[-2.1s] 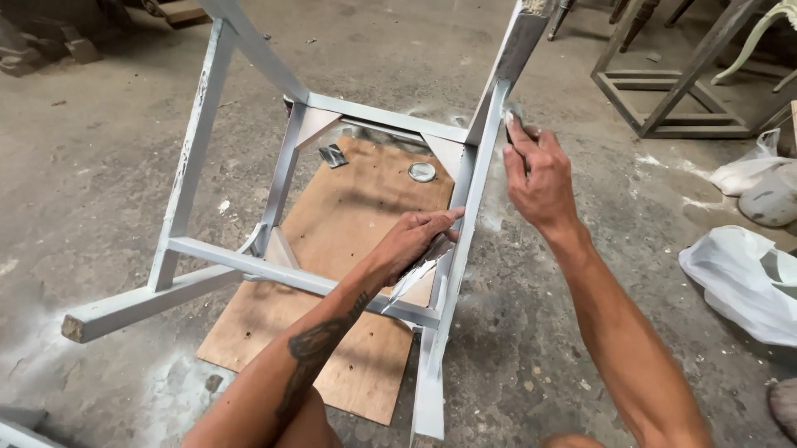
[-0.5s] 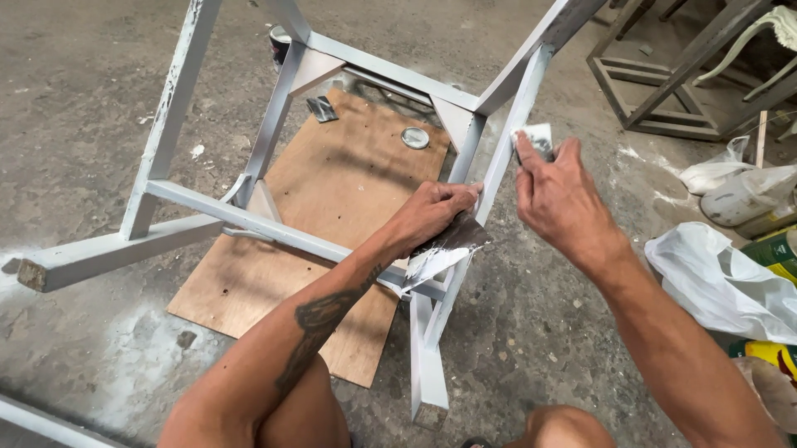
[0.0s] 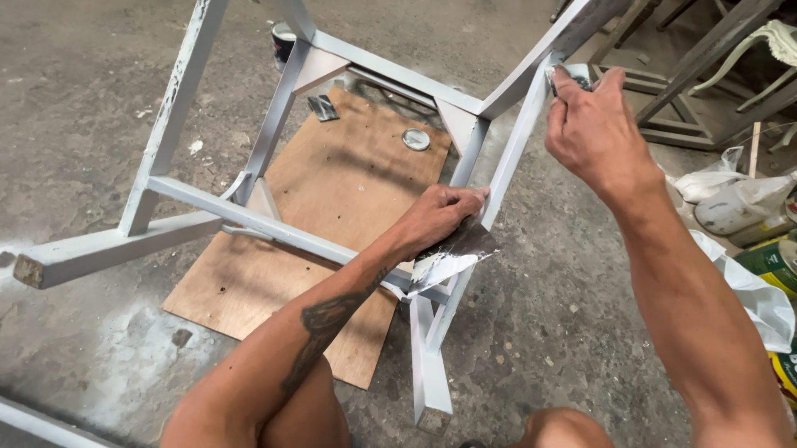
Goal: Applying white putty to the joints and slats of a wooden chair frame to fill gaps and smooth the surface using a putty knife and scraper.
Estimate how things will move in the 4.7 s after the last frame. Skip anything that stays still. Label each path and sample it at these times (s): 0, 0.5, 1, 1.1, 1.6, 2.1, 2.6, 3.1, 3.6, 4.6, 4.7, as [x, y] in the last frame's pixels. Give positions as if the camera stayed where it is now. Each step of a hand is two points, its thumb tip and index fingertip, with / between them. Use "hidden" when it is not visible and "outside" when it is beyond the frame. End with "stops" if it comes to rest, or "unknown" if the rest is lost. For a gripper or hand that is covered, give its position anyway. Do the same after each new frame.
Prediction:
wide metal scraper with white putty: [453, 253] [453, 255] [445, 252] [446, 254] [446, 254] [450, 251] [450, 249] [419, 253] [423, 249] stops
small narrow putty knife: [570, 80] [536, 150] [540, 170] [542, 164] [545, 181] [549, 157] [514, 221] [548, 128] [544, 73] [509, 202] [500, 198]
left hand: [477, 209]/[467, 229] [480, 207]/[484, 225] [478, 203]/[479, 224] [476, 203]/[485, 219] [475, 204]/[488, 210] [481, 204]/[485, 222] [479, 200]/[485, 215] [459, 202]/[474, 196] [464, 198]/[475, 200] [459, 193]/[472, 187] [461, 194]/[474, 188]
right hand: [560, 101]/[551, 68] [525, 173]/[523, 146] [542, 198]/[544, 168] [537, 190]/[544, 158] [534, 207]/[539, 179] [538, 180]/[533, 146] [500, 242]/[495, 211] [551, 155]/[548, 122] [553, 95]/[547, 68] [514, 223]/[502, 199] [502, 223]/[496, 196]

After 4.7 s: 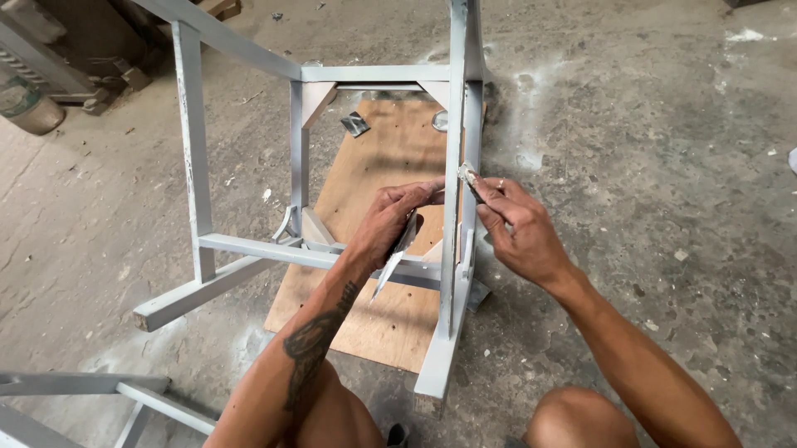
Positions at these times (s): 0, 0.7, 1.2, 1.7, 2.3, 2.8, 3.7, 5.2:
wide metal scraper with white putty: [398, 249] [407, 258] [430, 239] [364, 208] [449, 209] [500, 216] [347, 216] [364, 226]
small narrow putty knife: [471, 182] [490, 175] [523, 210] [552, 237] [618, 218] [603, 215] [511, 148] [470, 115]
left hand: [425, 190]/[445, 178] [428, 201]/[447, 189] [417, 180]/[435, 215] [344, 178]/[353, 201] [421, 204]/[418, 180] [460, 200]/[479, 189] [320, 202]/[334, 223] [339, 209]/[342, 230]
right hand: [477, 207]/[468, 180] [486, 201]/[472, 169] [528, 241]/[518, 210] [569, 245]/[559, 230] [620, 257]/[608, 223] [603, 241]/[564, 223] [508, 149]/[528, 137] [473, 109]/[466, 120]

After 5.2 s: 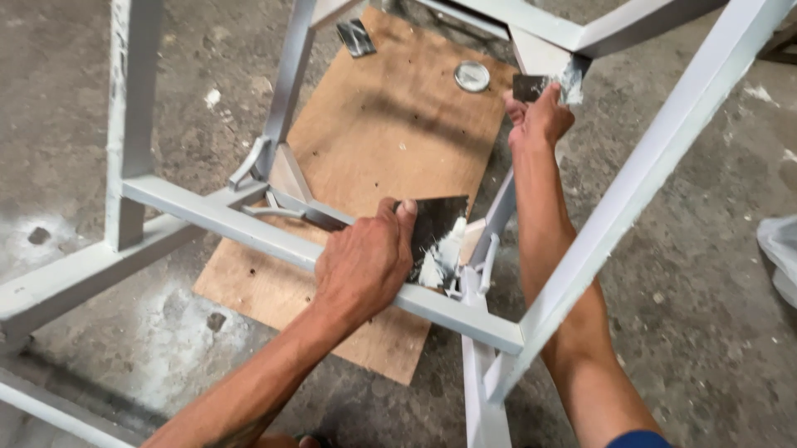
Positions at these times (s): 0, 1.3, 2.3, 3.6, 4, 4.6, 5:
wide metal scraper with white putty: [436, 239] [440, 239] [445, 237] [399, 191] [286, 329] [316, 302] [348, 251]
small narrow putty knife: [545, 88] [552, 67] [545, 71] hidden [565, 274] [582, 340] [434, 328]
left hand: [407, 207]/[391, 230] [406, 201]/[394, 225] [411, 201]/[396, 221] [348, 173]/[355, 153] [201, 385]/[222, 325] [302, 324]/[304, 317] [339, 269]/[337, 266]
right hand: [555, 84]/[536, 93] [538, 69]/[538, 60] [547, 74]/[538, 77] unknown

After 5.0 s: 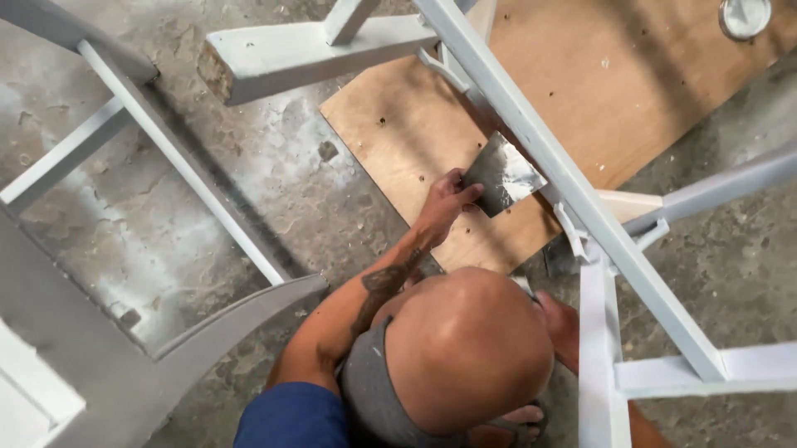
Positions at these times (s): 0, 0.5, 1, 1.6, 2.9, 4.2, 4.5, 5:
wide metal scraper with white putty: [503, 174] [488, 153] [489, 151] [478, 171] [426, 128] [430, 148] [419, 172] [387, 291]
small narrow putty knife: [524, 287] [480, 232] [480, 232] [492, 236] [495, 246] [502, 220] [497, 184] [403, 250]
left hand: [483, 187]/[479, 180] [473, 140]/[478, 142] [468, 146]/[469, 149] [454, 177]/[454, 167] [411, 67]/[401, 107] [406, 94]/[396, 146] [398, 147]/[400, 160] [376, 290]/[353, 266]
right hand: [534, 313]/[532, 300] [506, 250]/[515, 242] [509, 270]/[511, 260] [483, 253]/[509, 248] [489, 265]/[512, 251] [495, 233]/[499, 235] [474, 199]/[482, 200] [395, 269]/[397, 237]

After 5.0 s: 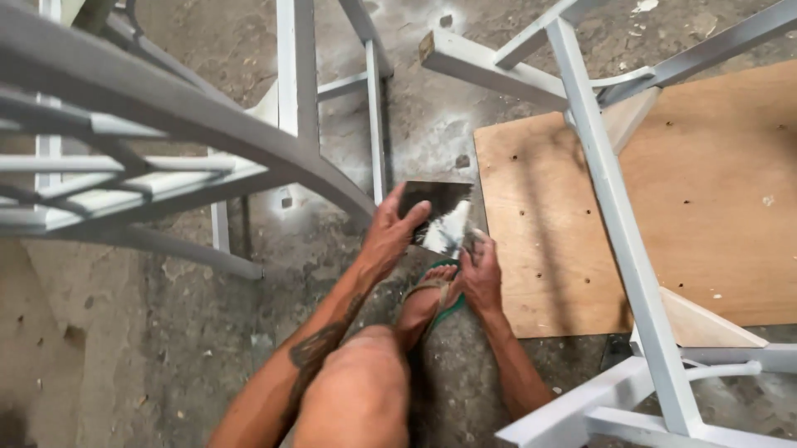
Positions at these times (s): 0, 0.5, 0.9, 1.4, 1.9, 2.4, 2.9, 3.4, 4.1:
wide metal scraper with white putty: [438, 215] [421, 179] [444, 161] [430, 1] outside outside outside outside outside
small narrow putty knife: [472, 243] [461, 217] [451, 206] [517, 177] [544, 130] [544, 104] [566, 121] [544, 106] [549, 107]
left hand: [433, 205]/[431, 188] [413, 170]/[422, 155] [436, 160]/[448, 150] [380, 7]/outside outside outside outside outside outside
right hand: [458, 250]/[474, 233] [447, 224]/[461, 204] [439, 214]/[447, 199] [504, 189]/[517, 179] [544, 126]/[558, 117] [532, 99]/[540, 91] [549, 123]/[569, 112] [527, 105]/[544, 97] [535, 111]/[553, 95]

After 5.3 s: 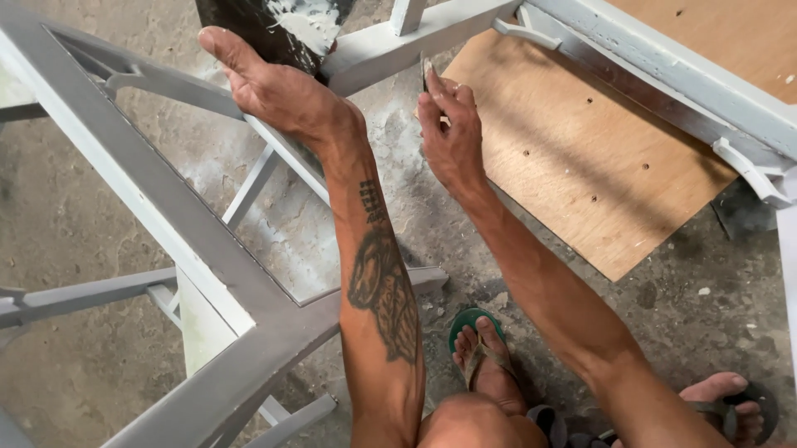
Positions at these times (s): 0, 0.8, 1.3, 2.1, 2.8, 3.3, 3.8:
small narrow putty knife: [425, 75] [461, 63] [449, 65] [455, 50] [484, 47] [473, 89] [501, 197]
left hand: [209, 48]/[238, 11] [209, 45]/[244, 4] [215, 45]/[263, 13] [216, 45]/[258, 6] [205, 55]/[218, 22] [184, 56]/[216, 12] unknown
right hand: [422, 99]/[424, 71] [454, 76]/[458, 46] [438, 81]/[444, 50] [441, 66]/[451, 39] [478, 59]/[469, 59] [471, 103]/[469, 84] [500, 215]/[499, 192]

